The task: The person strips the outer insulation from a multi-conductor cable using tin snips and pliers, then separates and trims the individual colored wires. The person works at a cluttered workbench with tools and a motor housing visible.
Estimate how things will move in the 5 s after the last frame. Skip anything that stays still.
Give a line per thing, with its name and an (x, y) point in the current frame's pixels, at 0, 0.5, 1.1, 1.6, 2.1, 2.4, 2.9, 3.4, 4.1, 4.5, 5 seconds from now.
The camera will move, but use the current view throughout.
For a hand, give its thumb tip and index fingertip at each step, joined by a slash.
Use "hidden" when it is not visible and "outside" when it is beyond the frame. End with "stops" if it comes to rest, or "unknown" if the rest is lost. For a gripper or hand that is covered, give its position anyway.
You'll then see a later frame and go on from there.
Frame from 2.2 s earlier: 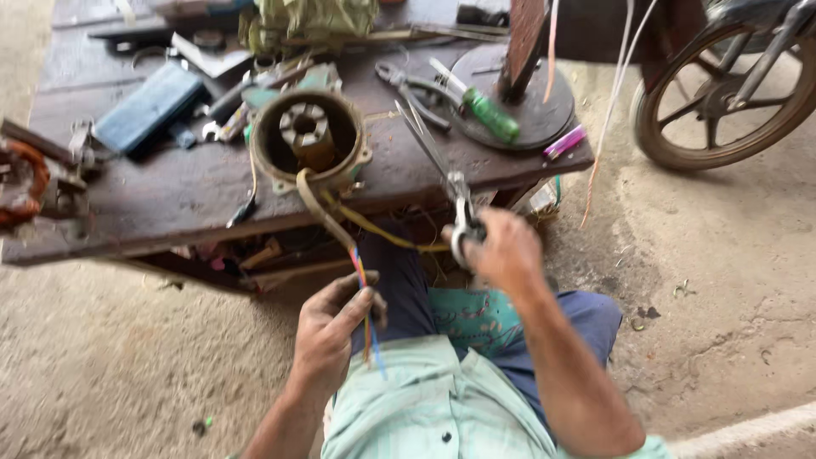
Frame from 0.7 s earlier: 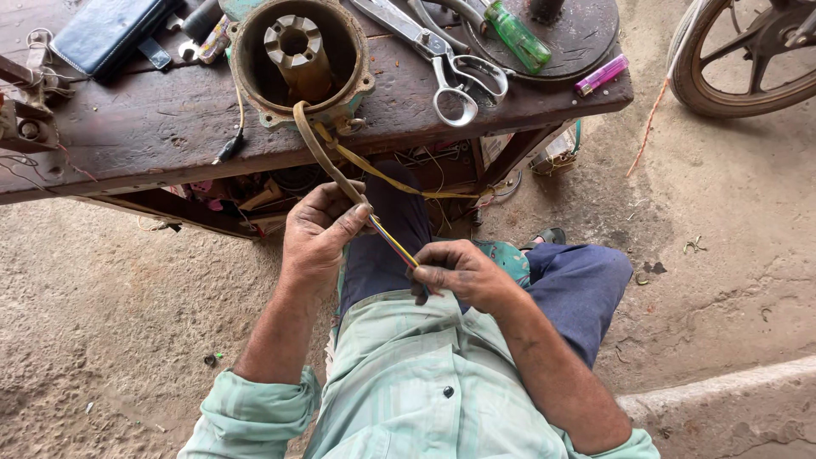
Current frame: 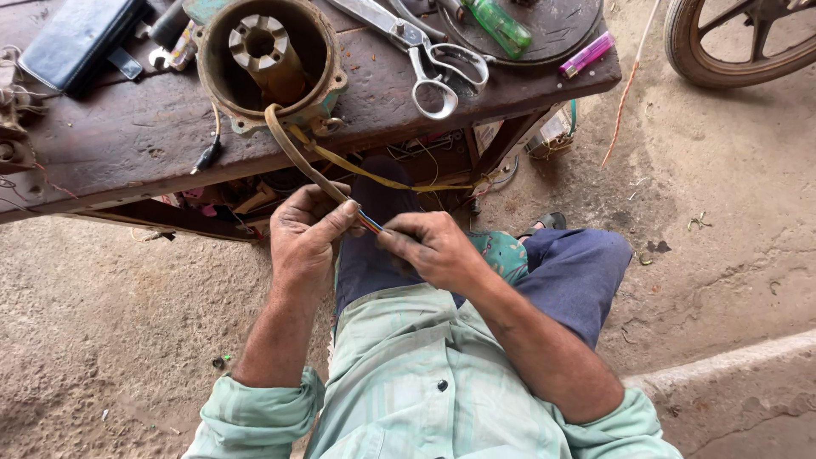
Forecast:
large metal scissors: (411, 41) (411, 41) (405, 39) (412, 62) (480, 194) (480, 206) (486, 215) (492, 226) (469, 230) stops
yellowish three-wire cable: (338, 196) (346, 197) (317, 180) (323, 172) (337, 174) (350, 168) (353, 161) (333, 160) (319, 163) (332, 167) (342, 161)
left hand: (349, 204)/(345, 190) (409, 264)/(416, 233) (410, 193)/(421, 185) (425, 183)/(439, 176) (439, 164)/(447, 169) (463, 177)/(460, 167) (474, 176)/(472, 171) (443, 166)/(454, 148) (429, 191)/(423, 169) (426, 195)/(425, 171) (431, 199)/(423, 179)
right hand: (380, 239)/(379, 247) (424, 279)/(429, 267) (427, 105)/(427, 82) (438, 120)/(445, 97) (464, 234)/(464, 224) (465, 279)/(476, 237) (464, 275)/(480, 259) (464, 290)/(480, 258) (451, 302)/(484, 275) (448, 306)/(477, 280) (439, 284)/(476, 258)

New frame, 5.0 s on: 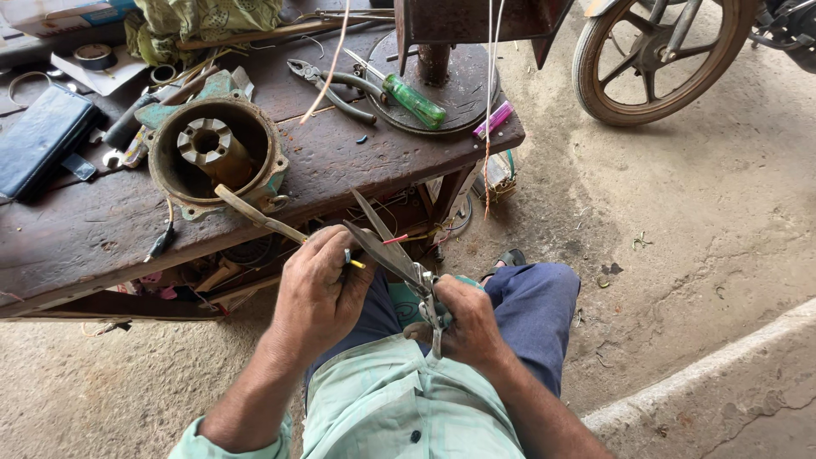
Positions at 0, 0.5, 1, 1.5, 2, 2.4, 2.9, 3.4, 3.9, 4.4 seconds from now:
large metal scissors: (420, 279) (415, 283) (414, 286) (474, 269) (430, 277) (423, 282) (420, 273) (412, 272) (424, 274) (471, 284)
yellowish three-wire cable: (291, 233) (293, 235) (300, 235) (298, 223) (306, 220) (295, 222) (296, 231) (298, 225) (309, 229) (314, 216)
left hand: (377, 257)/(368, 240) (394, 277)/(379, 250) (392, 275)/(369, 268) (392, 256)/(361, 230) (377, 259)/(385, 232) (370, 245)/(367, 234) (372, 255)/(370, 240) (397, 260)/(375, 238) (405, 257)/(367, 259) (395, 266)/(383, 246)
right hand: (402, 337)/(434, 306) (408, 339)/(436, 316) (401, 340)/(433, 322) (439, 311)/(452, 294) (405, 325)/(444, 293) (405, 329)/(437, 312) (398, 317)/(429, 287) (403, 325)/(427, 307) (401, 319)/(430, 302) (439, 319)/(451, 294)

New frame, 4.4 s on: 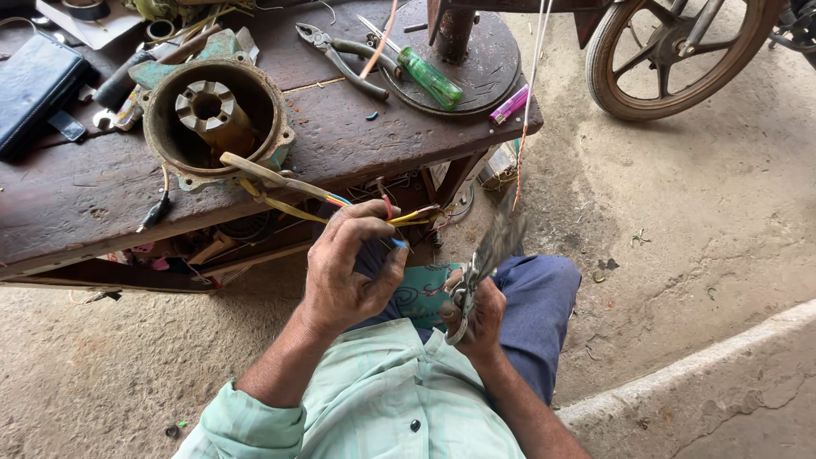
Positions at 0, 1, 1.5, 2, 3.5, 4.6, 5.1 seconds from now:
large metal scissors: (474, 273) (458, 276) (465, 284) (434, 285) (424, 273) (468, 255) (446, 256)
yellowish three-wire cable: (319, 194) (314, 214) (320, 204) (312, 213) (309, 214) (298, 217) (246, 236)
left hand: (400, 250)/(389, 229) (276, 208)/(292, 201) (398, 268)/(409, 251) (383, 260)/(398, 238) (406, 258)/(379, 246) (389, 289)/(342, 271) (204, 294)/(205, 291)
right hand: (440, 306)/(452, 282) (427, 328)/(443, 285) (432, 334)/(445, 289) (408, 334)/(434, 285) (406, 318)/(435, 303) (428, 295)/(443, 286) (418, 307)/(432, 301)

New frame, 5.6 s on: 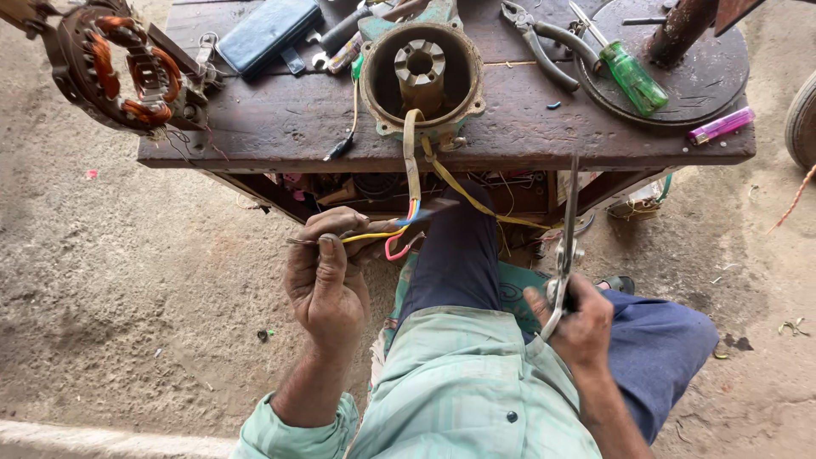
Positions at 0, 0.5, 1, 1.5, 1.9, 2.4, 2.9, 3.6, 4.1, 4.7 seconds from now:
large metal scissors: (564, 261) (579, 126) (546, 103) stops
yellowish three-wire cable: (414, 195) (417, 203) (446, 209) (441, 208) (438, 204) (447, 199) (455, 200) (473, 213) (479, 209) (467, 198)
left hand: (325, 242)/(345, 224) (327, 242)/(352, 230) (477, 319)/(487, 302) (463, 301)/(470, 295) (421, 214)/(457, 204) (455, 211)/(474, 214) (475, 212)/(482, 218) (502, 238)/(500, 232) (490, 233)/(504, 220) (498, 220)/(501, 213)
right hand: (527, 292)/(550, 294) (572, 183)/(610, 169) (481, 242)/(475, 250) (478, 280)/(468, 262) (493, 295)/(492, 242) (518, 278)/(530, 264) (546, 288)/(558, 284) (578, 303)/(593, 300) (560, 306)/(573, 301) (633, 289)/(646, 283)

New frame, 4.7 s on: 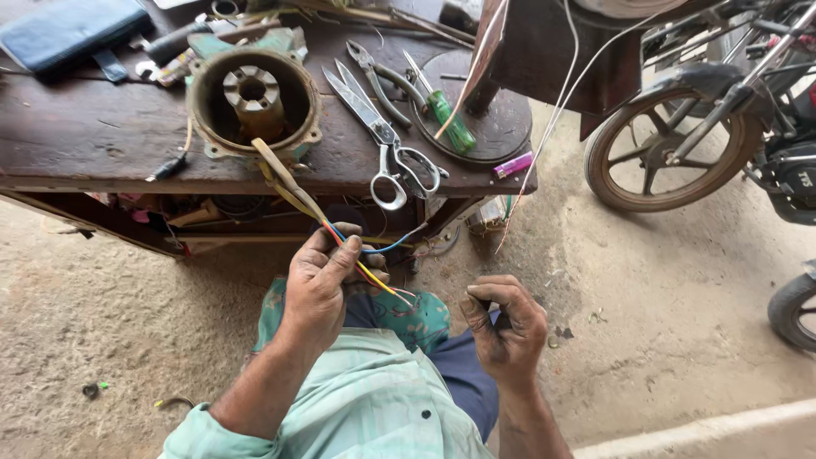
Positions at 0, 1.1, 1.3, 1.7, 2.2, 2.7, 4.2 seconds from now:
yellowish three-wire cable: (323, 221) (304, 237) (329, 249) (344, 245) (365, 253) (388, 187) (335, 244)
round green motor housing: (255, 101) (255, 101) (255, 101) (263, 110) (287, 121) (296, 89) (273, 106)
left hand: (353, 242)/(357, 235) (219, 179)/(211, 163) (221, 175)/(235, 158) (274, 161)/(265, 160) (295, 173)/(262, 161) (320, 129)/(273, 101) (296, 193)/(314, 202)
right hand: (466, 300)/(474, 294) (319, 317)/(334, 247) (349, 292)/(350, 243) (373, 292)/(377, 273) (406, 301)/(406, 289) (465, 254)/(458, 259) (366, 281)/(365, 276)

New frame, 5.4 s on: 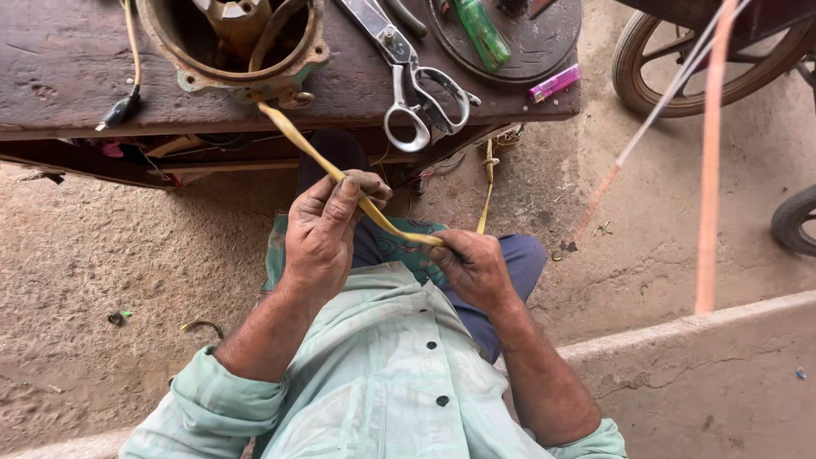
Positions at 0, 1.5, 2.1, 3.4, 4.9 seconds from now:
yellowish three-wire cable: (380, 219) (342, 231) (361, 191) (295, 165) (332, 108)
left hand: (345, 188)/(370, 188) (214, 172)/(265, 227) (253, 152)/(270, 179) outside outside
right hand: (430, 252)/(433, 239) (363, 245)/(381, 233) (444, 178)/(446, 165) (307, 193)/(348, 205) (346, 136)/(372, 160)

